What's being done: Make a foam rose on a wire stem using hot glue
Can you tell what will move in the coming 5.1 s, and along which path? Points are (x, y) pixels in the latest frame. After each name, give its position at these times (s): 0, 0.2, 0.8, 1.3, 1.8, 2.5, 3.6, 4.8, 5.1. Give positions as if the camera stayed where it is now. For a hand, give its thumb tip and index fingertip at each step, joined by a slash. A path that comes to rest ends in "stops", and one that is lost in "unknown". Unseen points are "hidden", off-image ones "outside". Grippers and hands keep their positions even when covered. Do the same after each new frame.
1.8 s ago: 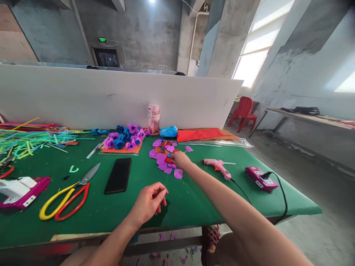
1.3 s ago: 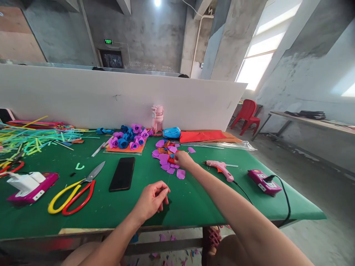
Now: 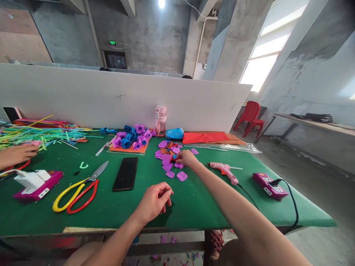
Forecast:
red foam petal: (173, 160) (174, 159) (172, 170) (173, 169) (175, 170) (180, 185) (178, 189) stops
left hand: (173, 191)/(173, 197) (173, 191)/(172, 196) (175, 188)/(174, 192) (168, 182)/(168, 185) (166, 177)/(164, 179) (181, 182)/(176, 185) (179, 184)/(176, 187) (178, 187)/(177, 189) (178, 188)/(176, 192)
right hand: (177, 162)/(178, 160) (177, 157)/(178, 157) (172, 168)/(175, 172) (178, 167)/(175, 169) (180, 173)/(179, 173) (182, 184)/(182, 188) (178, 188)/(179, 190) (181, 191)/(179, 193) (180, 191)/(178, 193)

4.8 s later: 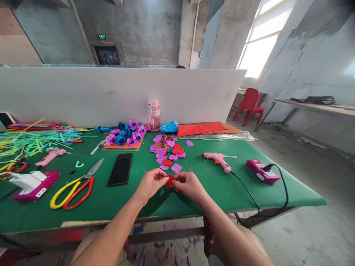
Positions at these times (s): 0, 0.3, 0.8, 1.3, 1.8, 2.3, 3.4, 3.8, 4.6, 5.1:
pink hot glue gun: (218, 159) (218, 159) (218, 159) (218, 159) (218, 159) (218, 159) (218, 159) (218, 157) (208, 157) (207, 155)
red foam petal: (170, 181) (169, 182) (170, 182) (169, 182) (169, 182) (169, 181) (170, 183) (173, 184) (167, 187) (162, 180)
right hand: (173, 182)/(171, 185) (171, 182)/(170, 184) (169, 182)/(170, 185) (171, 182)/(170, 185) (171, 181)/(171, 185) (170, 183)/(172, 184) (235, 154)/(232, 159) (224, 163)/(226, 167) (213, 167)/(213, 160) (207, 161)/(209, 163)

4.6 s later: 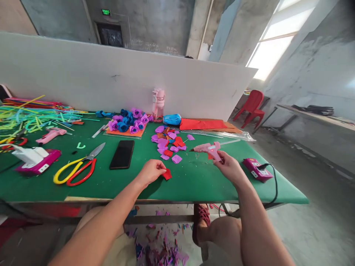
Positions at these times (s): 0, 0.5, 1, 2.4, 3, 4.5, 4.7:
pink hot glue gun: (210, 150) (211, 147) (205, 154) (207, 158) stops
red foam petal: (167, 174) (165, 167) (167, 170) (167, 169) (168, 169) (169, 171) (171, 169)
left hand: (169, 171)/(166, 172) (168, 163)/(167, 165) (167, 166)/(166, 168) (167, 165)/(166, 166) (167, 165)/(167, 167) (170, 167)/(168, 169) (169, 162)/(169, 169)
right hand: (213, 160)/(213, 154) (209, 153)/(210, 156) (205, 159)/(207, 162) (173, 171)/(171, 171) (174, 171)/(173, 171) (175, 170)/(173, 171) (176, 168)/(174, 170)

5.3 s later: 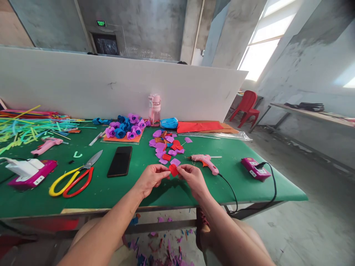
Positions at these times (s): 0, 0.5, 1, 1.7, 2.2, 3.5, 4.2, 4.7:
pink hot glue gun: (205, 161) (205, 161) (205, 161) (205, 161) (205, 161) (207, 157) (192, 167) (182, 178)
red foam petal: (173, 170) (173, 170) (173, 171) (170, 166) (176, 175) (170, 179) (167, 184) (166, 183)
red foam petal: hidden hidden hidden (180, 165) (167, 158) stops
left hand: (172, 172)/(171, 173) (172, 173)/(171, 172) (172, 172)/(171, 173) (168, 166)/(167, 166) (176, 170)/(175, 169) (169, 177)/(168, 178) (165, 181)/(165, 182) (163, 180)/(164, 182)
right hand: (177, 167)/(176, 171) (177, 167)/(176, 170) (176, 168)/(176, 171) (182, 163)/(181, 165) (177, 173)/(176, 167) (209, 159)/(211, 165) (197, 173)/(194, 174) (188, 184)/(189, 188)

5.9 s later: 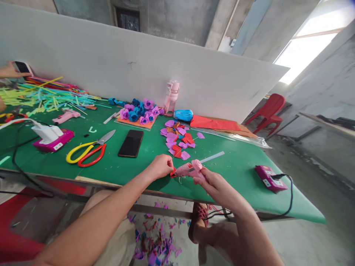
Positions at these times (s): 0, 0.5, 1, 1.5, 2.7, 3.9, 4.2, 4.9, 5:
pink hot glue gun: (190, 169) (191, 170) (192, 169) (194, 168) (197, 167) (193, 169) (193, 169) (196, 168) (198, 167)
right hand: (195, 176)/(196, 182) (196, 176)/(189, 173) (198, 176)/(190, 171) (199, 175)/(195, 175) (201, 173)/(196, 172) (198, 176)/(192, 175) (199, 176)/(193, 175) (200, 175)/(197, 176) (202, 174)/(197, 175)

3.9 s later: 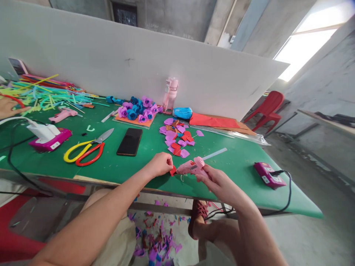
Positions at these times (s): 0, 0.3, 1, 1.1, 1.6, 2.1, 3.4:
pink hot glue gun: (192, 167) (193, 167) (196, 166) (197, 165) (204, 163) (234, 159) (238, 163)
red foam petal: (173, 171) (173, 171) (174, 171) (174, 171) (174, 172) (181, 168) (187, 147)
left hand: (169, 167)/(171, 169) (169, 167)/(171, 169) (169, 167)/(171, 169) (169, 167)/(171, 169) (172, 168)/(172, 168) (183, 164)/(177, 163) (167, 152)/(168, 157)
right hand: (198, 173)/(191, 173) (198, 173)/(193, 173) (200, 172)/(196, 173) (201, 172)/(197, 172) (208, 168)/(204, 173) (231, 164)/(231, 168) (190, 143)/(184, 148)

